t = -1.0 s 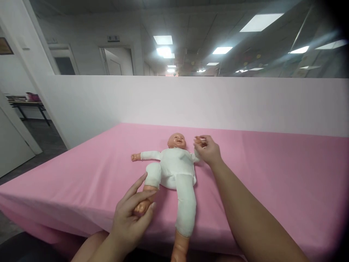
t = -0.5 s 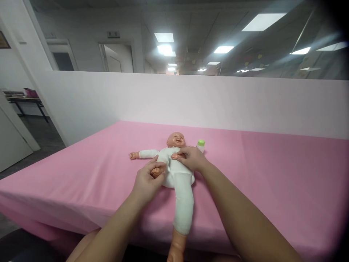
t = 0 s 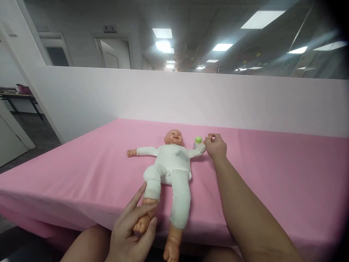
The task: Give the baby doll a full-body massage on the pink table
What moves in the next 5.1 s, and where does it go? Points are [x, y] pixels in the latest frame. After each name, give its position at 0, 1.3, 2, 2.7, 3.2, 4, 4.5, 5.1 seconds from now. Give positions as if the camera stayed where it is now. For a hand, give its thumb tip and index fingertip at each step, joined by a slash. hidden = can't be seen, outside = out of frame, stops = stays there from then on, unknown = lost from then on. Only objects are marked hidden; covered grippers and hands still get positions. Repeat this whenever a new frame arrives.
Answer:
left hand: [151, 218]/[155, 206] [169, 172]/[172, 163] [154, 233]/[160, 214] [160, 183]/[163, 171] [163, 173]/[164, 165] [146, 235]/[151, 219] [158, 189]/[162, 177] [165, 169]/[167, 162]
right hand: [207, 138]/[208, 137] [175, 154]/[170, 154] [206, 149]/[211, 147] [175, 148]/[178, 144] [175, 153]/[173, 148] [206, 155]/[210, 155] [181, 144]/[187, 135] [175, 153]/[170, 151]

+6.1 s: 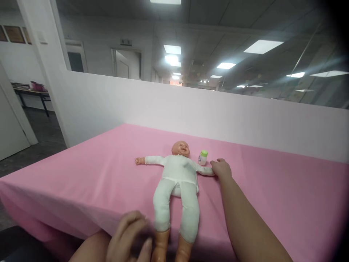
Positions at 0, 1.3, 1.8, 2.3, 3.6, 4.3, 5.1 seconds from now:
left hand: [147, 223]/[148, 210] [149, 164]/[145, 159] [160, 150]/[154, 142] [178, 160]/[182, 156] unknown
right hand: [213, 162]/[219, 159] [193, 227]/[197, 202] [184, 255]/[184, 236] [192, 183]/[192, 173] [189, 247]/[192, 235] [190, 185]/[189, 174] [197, 222]/[202, 209]

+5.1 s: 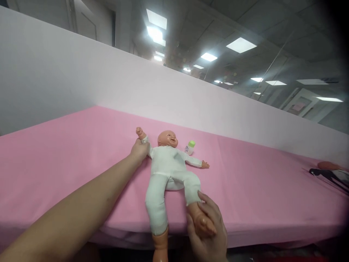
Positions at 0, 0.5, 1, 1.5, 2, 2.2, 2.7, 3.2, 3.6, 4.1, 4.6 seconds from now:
left hand: [149, 142]/[147, 141] [145, 141]/[142, 138] [162, 154]/[163, 148] [167, 153]/[166, 147] [148, 137]/[147, 143] [150, 138]/[148, 144] [165, 152]/[166, 144] [164, 152]/[166, 144] [151, 139]/[148, 141] [145, 136]/[143, 139] [166, 156]/[168, 150]
right hand: [192, 216]/[199, 204] [180, 245]/[186, 223] [183, 202]/[188, 184] [176, 183]/[180, 169] [189, 235]/[194, 217] [185, 242]/[190, 222] [190, 211]/[194, 195] [177, 178]/[178, 166] [186, 211]/[190, 195] [182, 235]/[181, 216] [184, 198]/[184, 181]

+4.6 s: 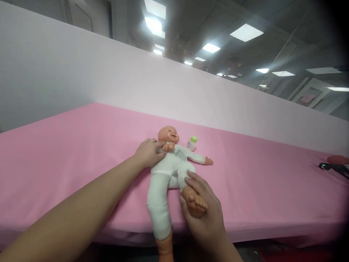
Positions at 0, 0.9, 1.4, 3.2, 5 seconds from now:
left hand: [166, 152]/[168, 146] [149, 136]/[145, 140] [149, 134]/[146, 138] [156, 135]/[154, 142] [164, 146]/[162, 136]
right hand: [185, 197]/[186, 179] [178, 219]/[178, 196] [183, 244]/[184, 219] [186, 220]/[187, 203] [199, 222]/[199, 207]

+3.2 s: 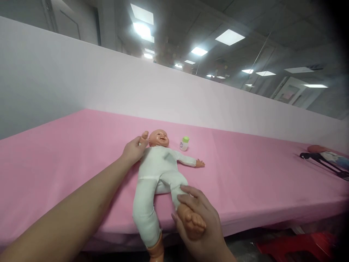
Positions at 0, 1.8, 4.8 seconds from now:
baby doll in white outfit: [158, 169] [159, 170] [156, 157]
left hand: [148, 139]/[146, 145] [155, 149]/[154, 139] [145, 142]/[144, 147]
right hand: [177, 216]/[178, 200] [190, 217]/[191, 203] [165, 151]/[165, 151]

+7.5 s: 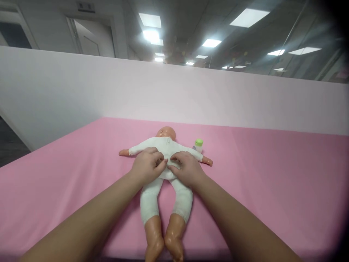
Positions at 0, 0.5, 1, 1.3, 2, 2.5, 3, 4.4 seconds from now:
baby doll in white outfit: [166, 163] [167, 167] [167, 170] [167, 172] [168, 173] [168, 175] [169, 174] [167, 171]
left hand: [166, 160]/[161, 166] [163, 159]/[157, 167] [166, 163]/[159, 172] [167, 163]/[163, 164] [167, 165]/[166, 156] [168, 167]/[169, 159] [168, 168]/[167, 159] [163, 153]/[160, 156]
right hand: [170, 166]/[172, 166] [173, 165]/[176, 169] [172, 165]/[172, 172] [173, 162]/[174, 166] [175, 161]/[174, 164] [173, 163]/[169, 163] [172, 162]/[170, 165] [171, 163]/[174, 149]

